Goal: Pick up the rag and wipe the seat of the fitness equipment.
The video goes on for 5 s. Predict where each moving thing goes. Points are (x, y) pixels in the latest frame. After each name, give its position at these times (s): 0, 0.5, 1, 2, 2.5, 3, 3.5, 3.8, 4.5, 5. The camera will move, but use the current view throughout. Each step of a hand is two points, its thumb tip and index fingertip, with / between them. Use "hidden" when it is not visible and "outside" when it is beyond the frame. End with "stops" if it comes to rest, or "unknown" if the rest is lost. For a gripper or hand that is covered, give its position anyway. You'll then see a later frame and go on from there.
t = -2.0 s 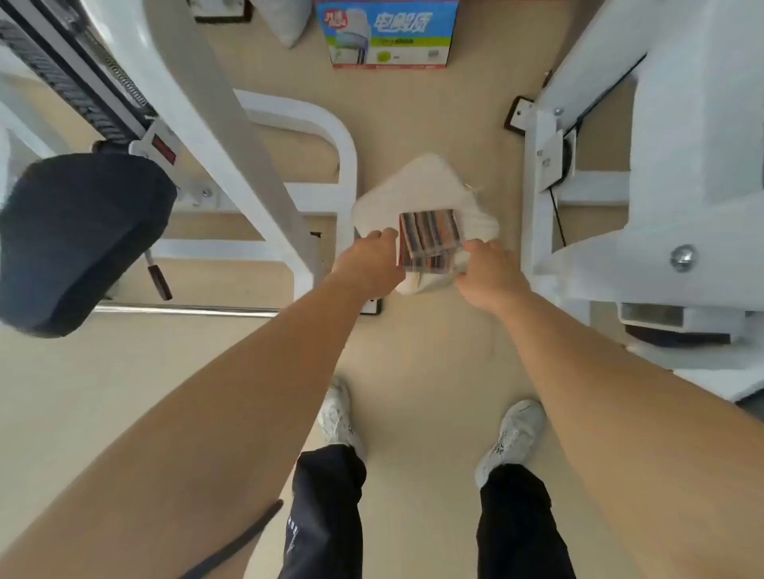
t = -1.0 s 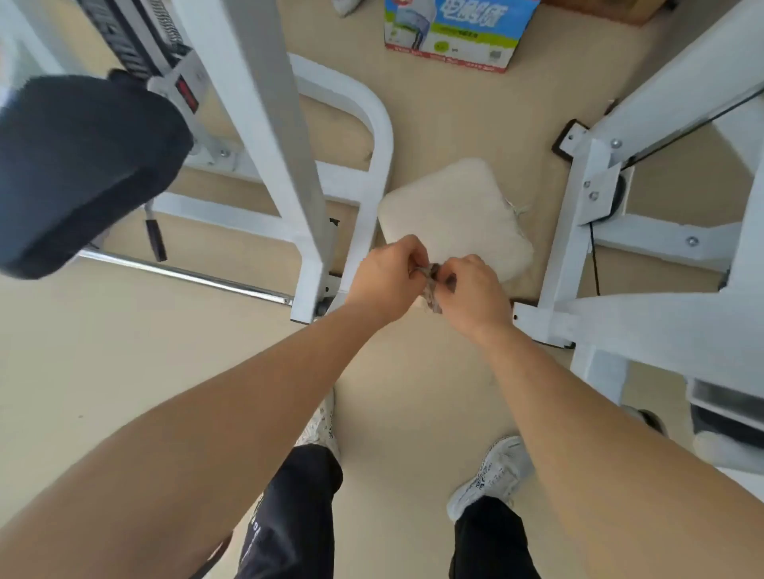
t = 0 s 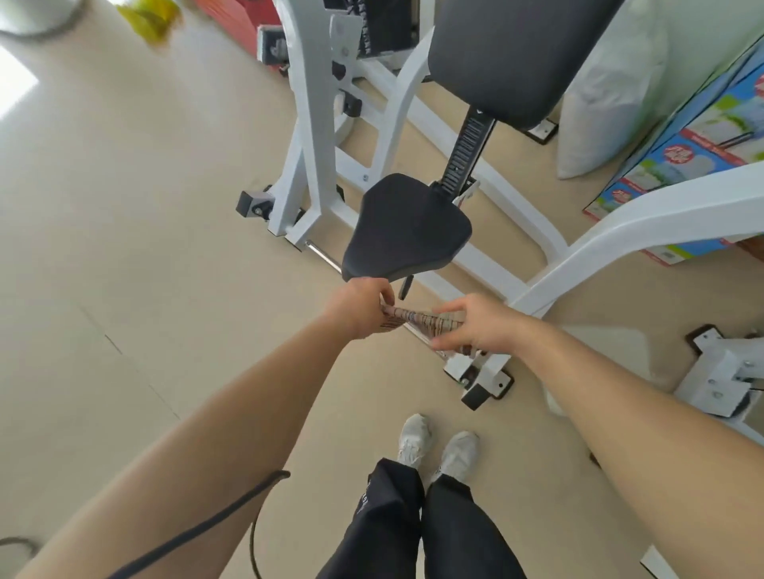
striped rag: (425, 321) (419, 213) (398, 170) (400, 196) (410, 201) (430, 209) (424, 213) (395, 231) (401, 221) (412, 208)
left hand: (393, 317)/(391, 306) (378, 186)/(393, 181) (367, 170)/(383, 165) (393, 197)/(392, 180) (410, 203)/(412, 184) (429, 204)/(435, 188) (423, 210)/(431, 194) (385, 244)/(393, 229) (394, 225)/(398, 208) (408, 204)/(410, 186)
right hand: (424, 346)/(430, 331) (444, 201)/(438, 212) (424, 178)/(419, 163) (395, 203)/(407, 188) (413, 207)/(427, 192) (436, 211)/(457, 200) (431, 214)/(451, 202) (392, 245)/(411, 234) (399, 233)/(419, 223) (415, 210)/(434, 197)

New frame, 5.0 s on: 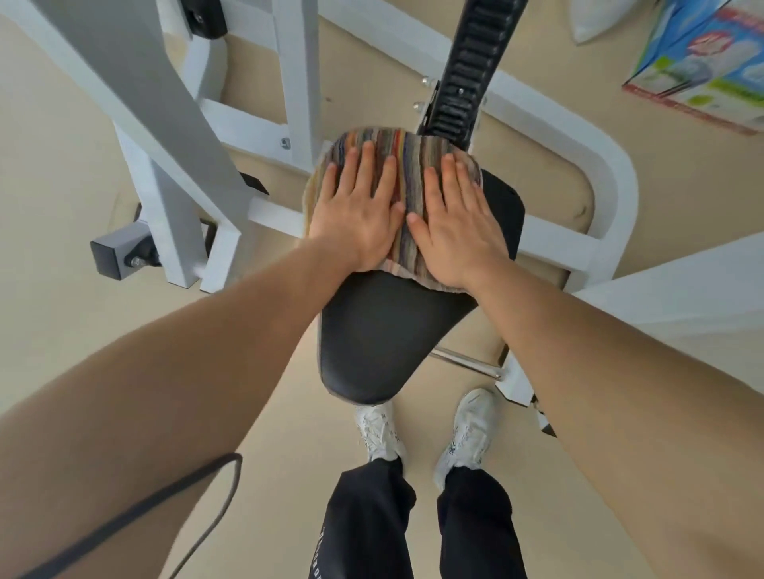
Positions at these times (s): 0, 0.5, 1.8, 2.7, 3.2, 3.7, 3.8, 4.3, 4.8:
striped rag: (403, 203) (407, 286) (381, 177) (395, 174) (357, 178) (344, 183) (346, 196) (335, 215) (345, 291)
left hand: (397, 200)/(383, 157) (397, 326)/(400, 277) (378, 152)/(381, 128) (391, 154)/(396, 132) (324, 193)/(319, 169) (327, 169)/(343, 155) (322, 195)/(326, 166) (305, 221)/(307, 196) (320, 304)/(331, 280)
right hand: (414, 209)/(438, 165) (403, 333)/(438, 288) (385, 164)/(402, 131) (405, 164)/(421, 141) (339, 213)/(357, 171) (332, 182)/(352, 143) (326, 218)/(344, 175) (327, 235)/(327, 191) (334, 325)/(333, 272)

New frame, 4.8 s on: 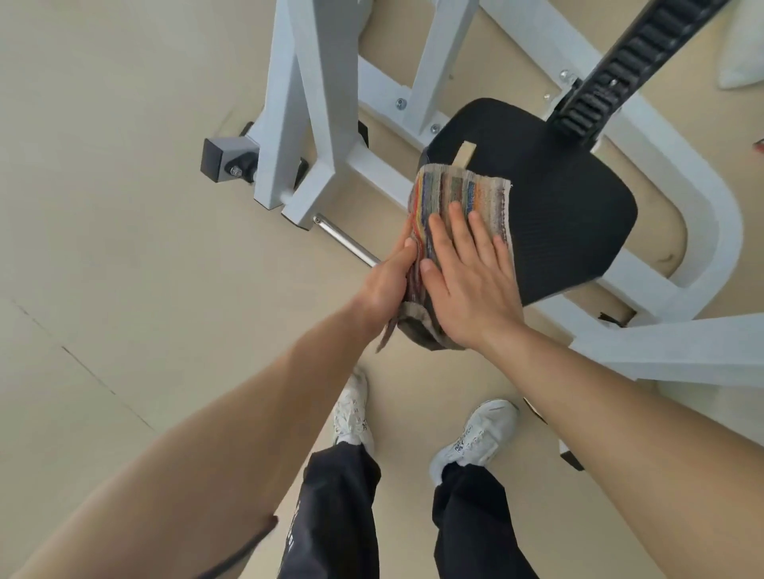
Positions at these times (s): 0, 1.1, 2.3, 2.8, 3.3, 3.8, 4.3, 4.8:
striped rag: (444, 233) (445, 284) (483, 273) (552, 256) (548, 259) (573, 219) (584, 238) (572, 210)
left hand: (417, 238)/(428, 223) (423, 338)/(423, 285) (465, 286)/(489, 240) (562, 267)/(586, 227) (557, 266)/(584, 231) (631, 186)/(612, 178) (609, 258)/(633, 234) (611, 174)/(604, 164)
right hand: (429, 257)/(441, 210) (439, 331)/(462, 279) (471, 311)/(515, 310) (584, 271)/(595, 266) (591, 266)/(602, 265) (647, 183)/(601, 193) (610, 262)/(600, 251) (633, 163)/(609, 175)

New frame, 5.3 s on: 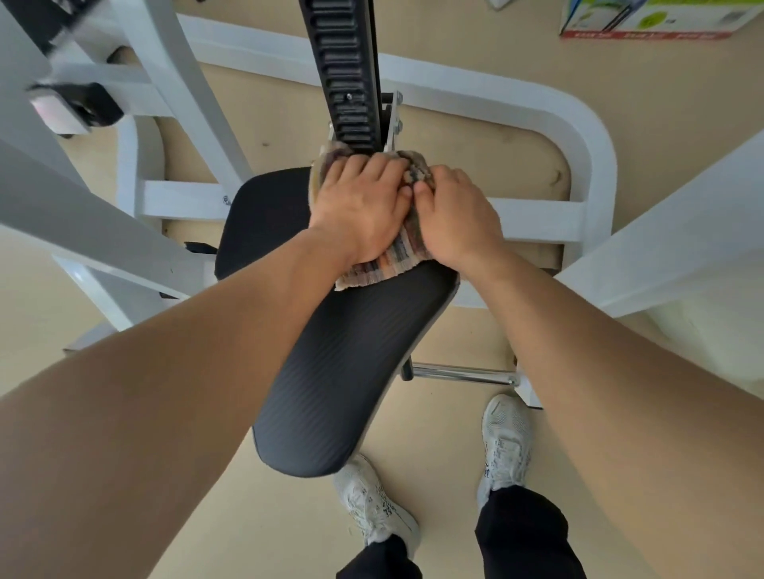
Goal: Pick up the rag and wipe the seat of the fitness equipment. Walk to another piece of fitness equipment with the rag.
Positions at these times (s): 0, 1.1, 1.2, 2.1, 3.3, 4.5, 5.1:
striped rag: (400, 227) outside outside hidden hidden hidden hidden
left hand: (405, 187)/(400, 164) outside/(322, 520) outside unknown
right hand: (423, 178)/(427, 178) outside outside unknown

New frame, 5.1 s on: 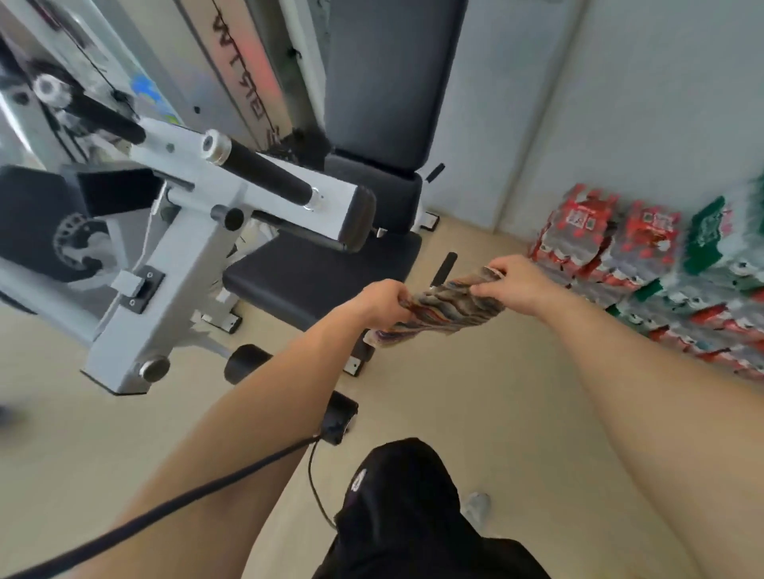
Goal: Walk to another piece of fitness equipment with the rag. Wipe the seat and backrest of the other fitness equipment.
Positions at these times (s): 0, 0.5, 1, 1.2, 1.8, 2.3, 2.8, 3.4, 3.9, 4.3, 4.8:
striped rag: (442, 308) (434, 234) (409, 219) (353, 199) (360, 256) (321, 248) (331, 253) (378, 260) (390, 249) (398, 250) (391, 246)
left hand: (414, 317)/(409, 311) (418, 257)/(409, 255) (387, 241)/(387, 243) (338, 226)/(334, 222) (371, 266)/(371, 279) (321, 252)/(302, 249) (333, 256)/(313, 254) (387, 264)/(367, 259) (407, 252)/(390, 245) (398, 238)/(383, 238) (377, 231)/(368, 241)
right hand: (471, 289)/(482, 287) (448, 205)/(445, 207) (399, 200)/(416, 199) (369, 182)/(375, 183) (389, 245)/(379, 247) (328, 249)/(318, 236) (339, 252)/(327, 240) (399, 265)/(388, 252) (408, 249)/(413, 234) (406, 239)/(413, 232) (398, 233)/(394, 232)

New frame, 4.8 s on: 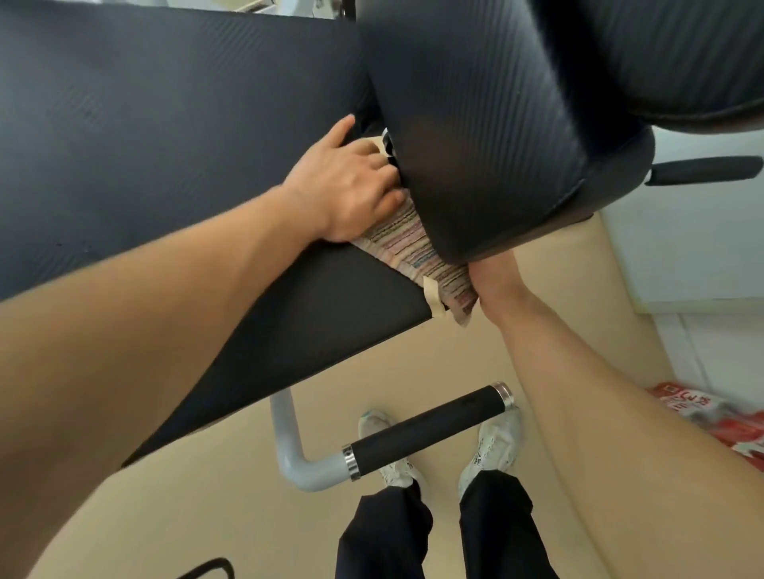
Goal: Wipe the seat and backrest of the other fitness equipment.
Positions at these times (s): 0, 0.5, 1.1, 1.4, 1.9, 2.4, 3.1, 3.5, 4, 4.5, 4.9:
striped rag: (408, 245) (408, 271) (338, 170) (326, 124) (332, 142) (365, 207) (328, 298) (184, 320) (169, 283) (61, 106) (110, 352)
left hand: (401, 191)/(379, 189) (397, 212)/(378, 207) (299, 112)/(310, 107) (270, 120)/(292, 100) (291, 155)/(320, 148) (338, 237)/(354, 226) (291, 367)/(288, 313) (123, 372)/(94, 347) (135, 282)/(42, 262) outside (81, 361)/(19, 330)
right hand: (453, 227)/(445, 218) (472, 273)/(474, 251) (302, 242)/(362, 198) (313, 130)/(377, 111) (321, 165)/(377, 148) (328, 280)/(379, 230) (305, 402)/(340, 328) (236, 319)/(235, 277) (169, 271)/(179, 200) (24, 52)/outside (97, 338)/(76, 272)

